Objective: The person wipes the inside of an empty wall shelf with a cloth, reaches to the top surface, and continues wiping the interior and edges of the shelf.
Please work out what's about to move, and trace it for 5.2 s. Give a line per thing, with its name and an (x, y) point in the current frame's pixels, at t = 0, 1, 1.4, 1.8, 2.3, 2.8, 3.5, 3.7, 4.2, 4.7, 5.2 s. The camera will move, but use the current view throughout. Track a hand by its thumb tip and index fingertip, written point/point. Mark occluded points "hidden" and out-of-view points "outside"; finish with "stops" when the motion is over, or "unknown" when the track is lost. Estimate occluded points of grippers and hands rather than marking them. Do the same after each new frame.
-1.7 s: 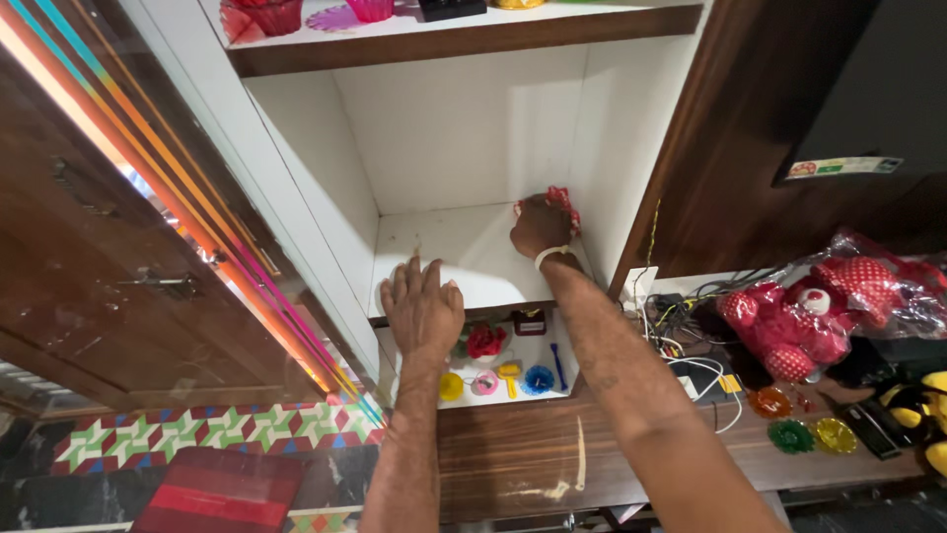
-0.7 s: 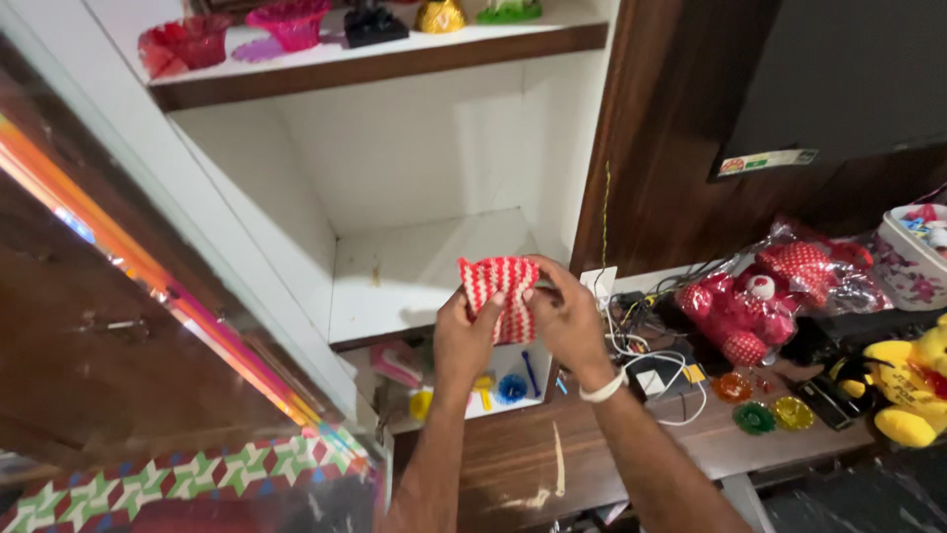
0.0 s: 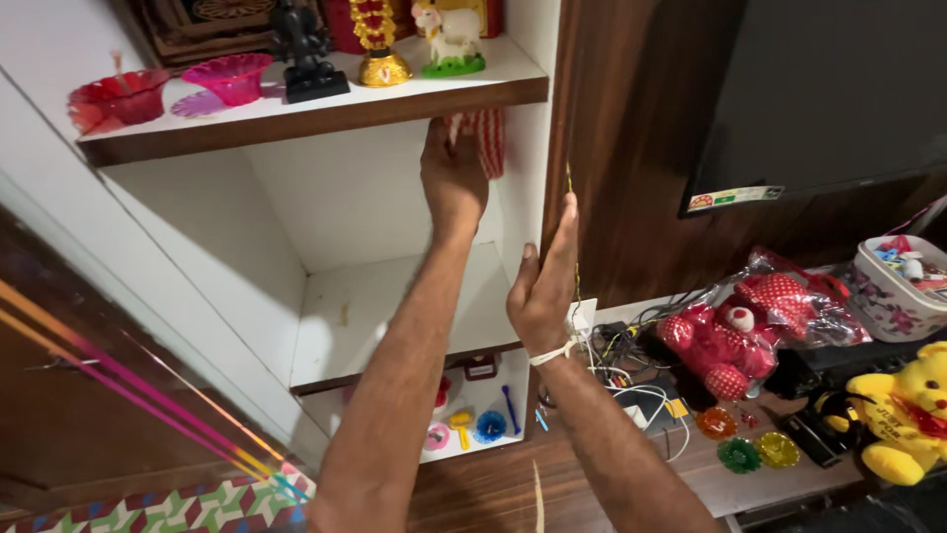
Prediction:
red and white striped cloth: (482, 141) (509, 169) (560, 171) (564, 116) (544, 259) (463, 149) (522, 157) (503, 199) (496, 218) (496, 164) (517, 269)
left hand: (463, 127)/(457, 110) (482, 185)/(488, 145) (525, 196)/(552, 152) (568, 176)/(580, 136) (545, 295)/(568, 265) (446, 136)/(448, 124) (508, 180)/(505, 145) (501, 209)/(499, 182) (494, 213)/(503, 201) (496, 166)/(496, 141) (513, 285)/(517, 241)
right hand: (533, 247)/(575, 208) (537, 257)/(573, 214) (536, 267)/(572, 220) (541, 269)/(571, 224) (567, 282)/(547, 246) (545, 267)/(561, 228) (551, 263)/(562, 228) (553, 266)/(561, 228) (553, 264)/(563, 228) (556, 265)/(561, 230) (550, 264)/(551, 233)

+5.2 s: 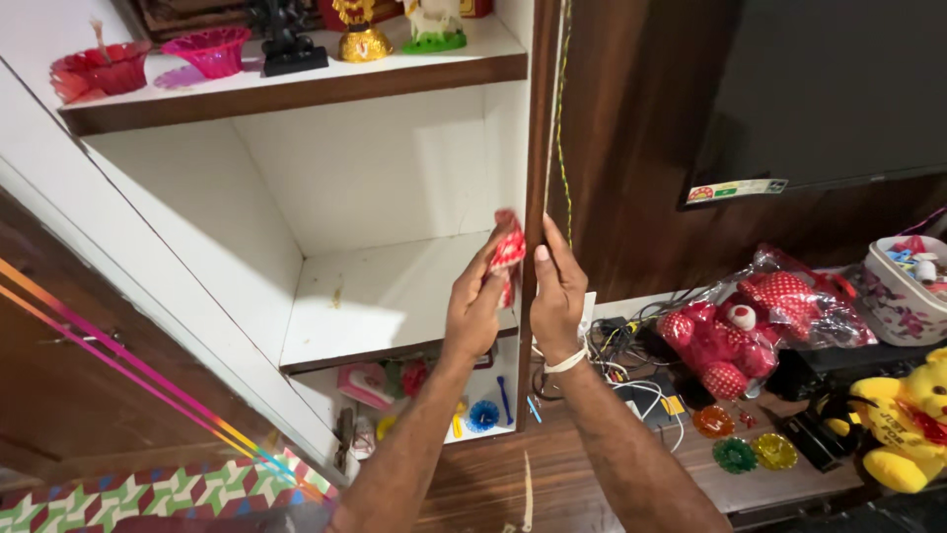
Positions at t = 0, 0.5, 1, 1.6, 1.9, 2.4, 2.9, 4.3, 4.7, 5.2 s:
red and white striped cloth: (507, 253) (515, 246) (502, 331) (560, 143) (542, 214) (541, 318) (448, 333) (488, 164) (504, 198) (507, 166)
left hand: (503, 269)/(508, 224) (511, 258)/(514, 219) (470, 318)/(483, 293) (532, 128)/(522, 111) (520, 203)/(512, 193) (522, 312)/(517, 305) (451, 334)/(444, 331) (493, 171)/(498, 168) (497, 221)/(499, 177) (501, 196)/(504, 151)
right hand: (542, 249)/(545, 217) (537, 264)/(546, 231) (547, 324)/(536, 294) (581, 128)/(598, 107) (556, 198)/(564, 188) (550, 305)/(556, 298) (541, 317)/(554, 294) (525, 278)/(550, 244) stops

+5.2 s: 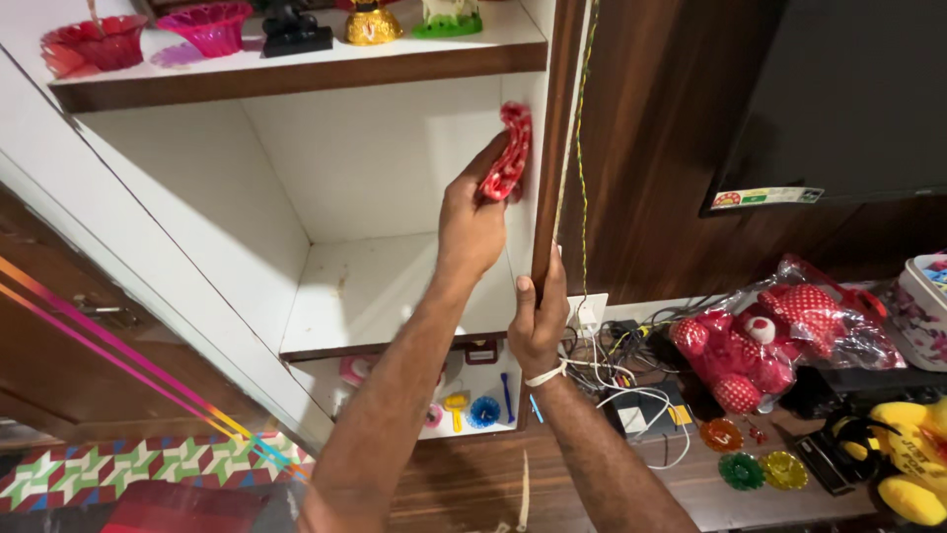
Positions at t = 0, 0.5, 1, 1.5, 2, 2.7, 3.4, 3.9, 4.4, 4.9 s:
red and white striped cloth: (509, 154) (503, 216) (503, 242) (475, 324) (424, 261) (403, 201) (462, 281) (443, 282) (439, 249) (371, 253)
left hand: (503, 185)/(507, 139) (500, 229)/(509, 197) (493, 262)/(508, 223) (463, 329)/(470, 319) (396, 317)/(385, 286) (427, 335)/(401, 300) (419, 334)/(394, 300) (365, 343)/(329, 312) (353, 349)/(321, 319) (356, 349)/(322, 318)
right hand: (525, 277)/(552, 243) (523, 279)/(554, 243) (560, 307)/(557, 273) (542, 346)/(535, 317) (454, 272)/(439, 257) (412, 214)/(412, 212) (456, 296)/(463, 293) (445, 303)/(445, 304) (437, 244)/(448, 246) (351, 265)/(350, 256)

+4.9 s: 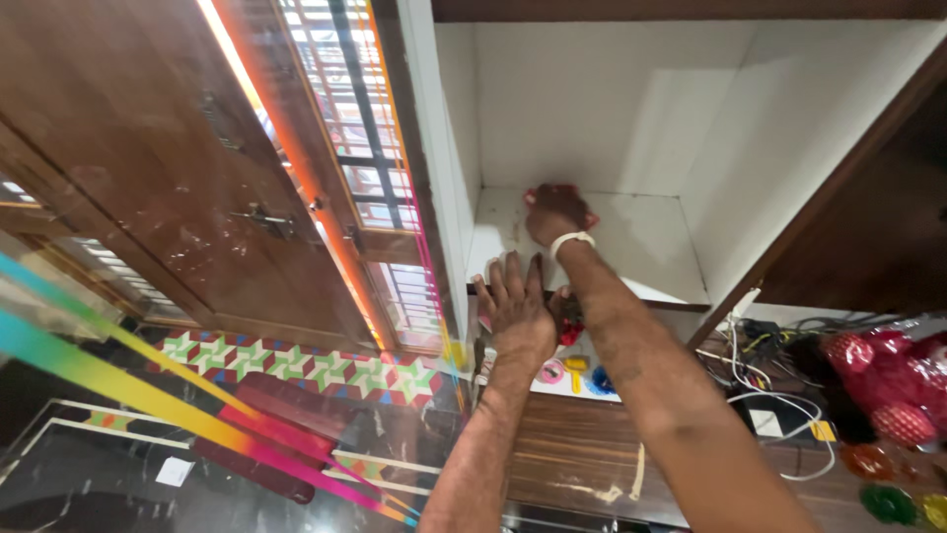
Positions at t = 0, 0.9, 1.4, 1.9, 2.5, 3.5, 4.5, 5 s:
red and white striped cloth: (559, 204) (542, 202) (496, 250) (487, 250) (559, 260) (474, 164) (481, 66) (483, 201)
left hand: (565, 291)/(534, 255) (510, 310)/(493, 290) (498, 301)/(479, 287) (509, 305)/(473, 282) (503, 279)/(512, 282) (497, 287)/(492, 286) stops
right hand: (539, 213)/(535, 204) (538, 205)/(521, 193) (483, 274)/(475, 248) (492, 269)/(475, 243) (567, 253)/(556, 241) (483, 168)/(471, 132) (491, 37)/(480, 32) (475, 185)/(479, 167)

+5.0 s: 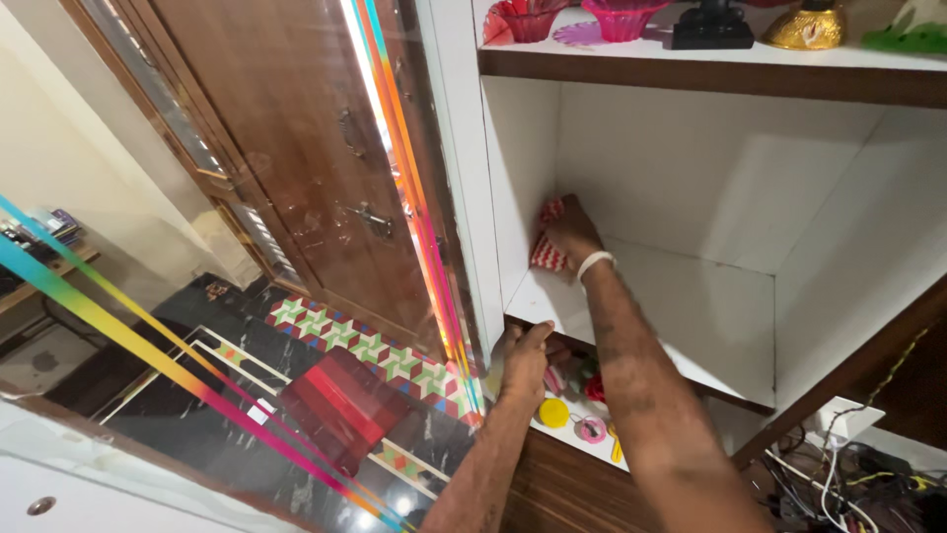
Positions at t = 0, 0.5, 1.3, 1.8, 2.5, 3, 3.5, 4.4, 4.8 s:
red and white striped cloth: (552, 237) (519, 204) (525, 308) (773, 101) hidden hidden (537, 99) (873, 139) (712, 358)
left hand: (548, 327)/(538, 318) (551, 330)/(530, 321) (536, 335)/(532, 314) (557, 330)/(539, 329) (570, 364)/(571, 349) (561, 372)/(567, 364) (561, 379)/(568, 366) (601, 379)/(608, 362) (597, 377)/(606, 361)
right hand: (546, 220)/(555, 203) (526, 207)/(518, 169) (537, 311)/(520, 287) (795, 79)/(809, 69) (722, 64)/(723, 61) (703, 37)/(700, 34) (576, 82)/(580, 58) (898, 139)/(914, 110) (745, 352)/(736, 311)

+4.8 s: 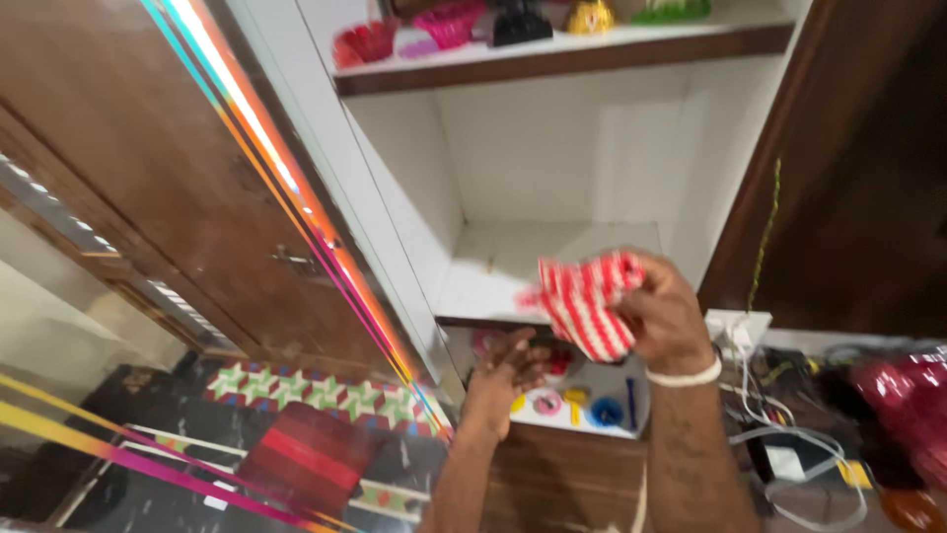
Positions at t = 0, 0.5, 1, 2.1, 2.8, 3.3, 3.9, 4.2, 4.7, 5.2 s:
red and white striped cloth: (589, 302) (772, 395) (799, 137) (522, 310) (557, 230) (518, 387) outside outside outside outside
left hand: (521, 350)/(527, 334) (620, 392)/(640, 388) (628, 418)/(648, 414) (560, 455)/(572, 445) (535, 466)/(544, 453) (538, 456)/(550, 449) outside outside outside/(776, 520) outside
right hand: (611, 290)/(596, 259) (753, 406)/(760, 381) (830, 186)/(797, 158) (545, 328)/(524, 311) (547, 226)/(547, 223) (551, 386)/(538, 363) outside outside outside outside

